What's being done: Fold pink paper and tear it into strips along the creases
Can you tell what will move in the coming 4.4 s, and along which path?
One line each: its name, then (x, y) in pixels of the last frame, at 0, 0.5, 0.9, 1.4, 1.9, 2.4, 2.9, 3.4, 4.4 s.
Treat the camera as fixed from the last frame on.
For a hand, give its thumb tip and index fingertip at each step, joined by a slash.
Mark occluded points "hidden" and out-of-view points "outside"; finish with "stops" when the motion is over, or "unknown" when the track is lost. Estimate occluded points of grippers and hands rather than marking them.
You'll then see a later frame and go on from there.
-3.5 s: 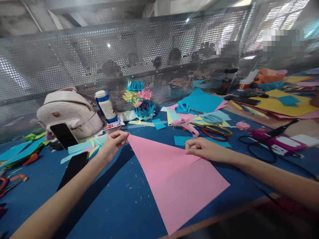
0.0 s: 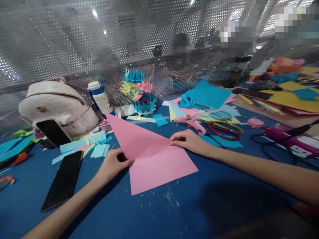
pink paper sheet: (152, 155) (152, 157) (151, 159) (154, 179) (153, 184) (143, 194) (144, 193) (153, 191) (150, 194)
left hand: (132, 159)/(131, 159) (134, 159)/(132, 162) (134, 159)/(132, 162) (125, 162)/(136, 165) (121, 167)/(136, 168) (161, 151)/(161, 153) (161, 146)/(158, 152) (139, 151)/(144, 148) (157, 145)/(157, 149)
right hand: (169, 143)/(170, 146) (170, 146)/(172, 147) (175, 146)/(175, 150) (184, 150)/(183, 154) (176, 152)/(179, 149) (169, 149)/(170, 149) (160, 143)/(163, 142) (170, 135)/(171, 135) (164, 144)/(157, 142)

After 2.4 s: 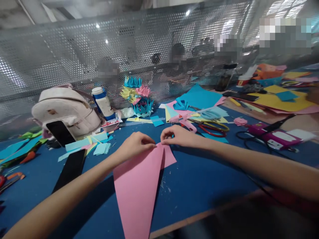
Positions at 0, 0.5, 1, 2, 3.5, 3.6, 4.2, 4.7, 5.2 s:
pink paper sheet: (140, 181) (141, 179) (148, 177) (146, 179) (145, 158) (144, 159) (144, 157) (143, 168) (145, 174)
left hand: (155, 145)/(156, 147) (155, 139)/(153, 145) (136, 143)/(141, 143) (151, 139)/(152, 143) (128, 159)/(126, 164) (128, 159)/(126, 165) (127, 157)/(127, 160) (127, 159)/(131, 160) (122, 165)/(133, 159)
right hand: (162, 143)/(164, 144) (154, 137)/(157, 137) (162, 130)/(164, 131) (157, 138)/(152, 137) (168, 143)/(168, 148) (169, 143)/(168, 148) (168, 143)/(169, 146) (169, 144)/(172, 148) (168, 147)/(173, 150)

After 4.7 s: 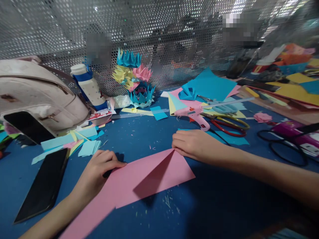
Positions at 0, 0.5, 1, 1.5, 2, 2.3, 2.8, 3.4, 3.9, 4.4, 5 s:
pink paper sheet: (142, 179) (145, 188) (144, 190) (131, 211) (129, 204) (135, 208) (142, 199) (151, 194) (146, 197) (140, 180) (141, 181)
left hand: (121, 168)/(126, 166) (114, 176)/(129, 166) (121, 177)/(129, 168) (168, 152)/(166, 153) (164, 146)/(160, 150) (167, 145)/(160, 152) (160, 145)/(153, 150) (127, 170)/(122, 175) (112, 173)/(108, 180) (132, 135)/(131, 127) (136, 123)/(130, 131)
right hand: (176, 147)/(179, 150) (175, 150)/(181, 154) (173, 150)/(178, 150) (167, 150)/(170, 150) (166, 145)/(165, 145) (164, 144)/(166, 144) (161, 135)/(164, 134) (174, 128)/(179, 128) (171, 129)/(174, 130) (154, 122)/(172, 122) (130, 121)/(139, 123)

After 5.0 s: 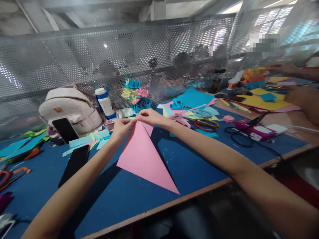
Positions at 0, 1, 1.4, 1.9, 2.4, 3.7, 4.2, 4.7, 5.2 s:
pink paper sheet: (144, 157) (147, 144) (149, 131) (135, 121) (134, 134) (115, 112) (138, 123) (152, 143) (143, 139)
left hand: (140, 120)/(136, 126) (140, 125)/(137, 126) (136, 125)/(133, 126) (118, 112)/(116, 113) (127, 116)/(125, 117) (100, 98)/(98, 101) (145, 124)/(149, 128) (130, 126)/(140, 124) (124, 117)/(126, 115)
right hand: (136, 119)/(142, 121) (144, 107)/(147, 109) (151, 98)/(154, 100) (153, 97)/(154, 101) (138, 119)/(138, 120) (145, 103)/(143, 110) (141, 119)/(140, 119) (141, 128)/(141, 128) (141, 122)/(138, 123)

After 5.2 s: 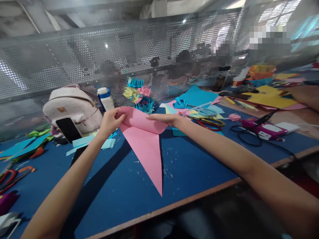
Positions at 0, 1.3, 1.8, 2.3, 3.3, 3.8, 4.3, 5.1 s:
pink paper sheet: (146, 138) (139, 134) (139, 133) (140, 134) (130, 139) (136, 134) (156, 149) (160, 156)
left hand: (127, 116)/(129, 113) (130, 120)/(129, 119) (134, 125)/(141, 128) (135, 117)/(137, 121) (122, 116)/(122, 113) (117, 114)/(115, 111) (129, 128)/(127, 129) (129, 133)/(129, 130)
right hand: (144, 121)/(141, 122) (147, 118)/(145, 119) (149, 117)/(148, 117) (148, 118)/(146, 118) (148, 120)/(151, 121) (154, 117)/(154, 118) (167, 114)/(169, 110) (169, 120)/(166, 115)

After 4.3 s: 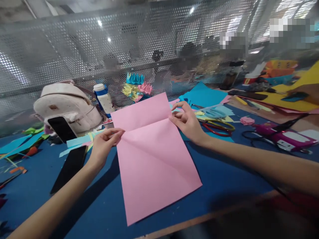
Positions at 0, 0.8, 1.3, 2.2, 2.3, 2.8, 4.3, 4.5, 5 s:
pink paper sheet: (154, 158) (159, 167) (158, 175) (155, 182) (156, 182) (140, 183) (159, 171) stops
left hand: (124, 132)/(123, 132) (124, 138)/(124, 134) (121, 137)/(121, 136) (117, 135)/(116, 137) (116, 135)/(117, 135) (113, 122)/(113, 125) (119, 138)/(114, 130) (119, 139)/(114, 132) (119, 138)/(115, 133)
right hand: (168, 117)/(171, 113) (171, 124)/(168, 118) (176, 126)/(173, 122) (174, 129)/(171, 125) (174, 128)/(170, 125) (169, 130)/(167, 131) (173, 129)/(168, 118) (177, 126)/(171, 117) (176, 125)/(172, 120)

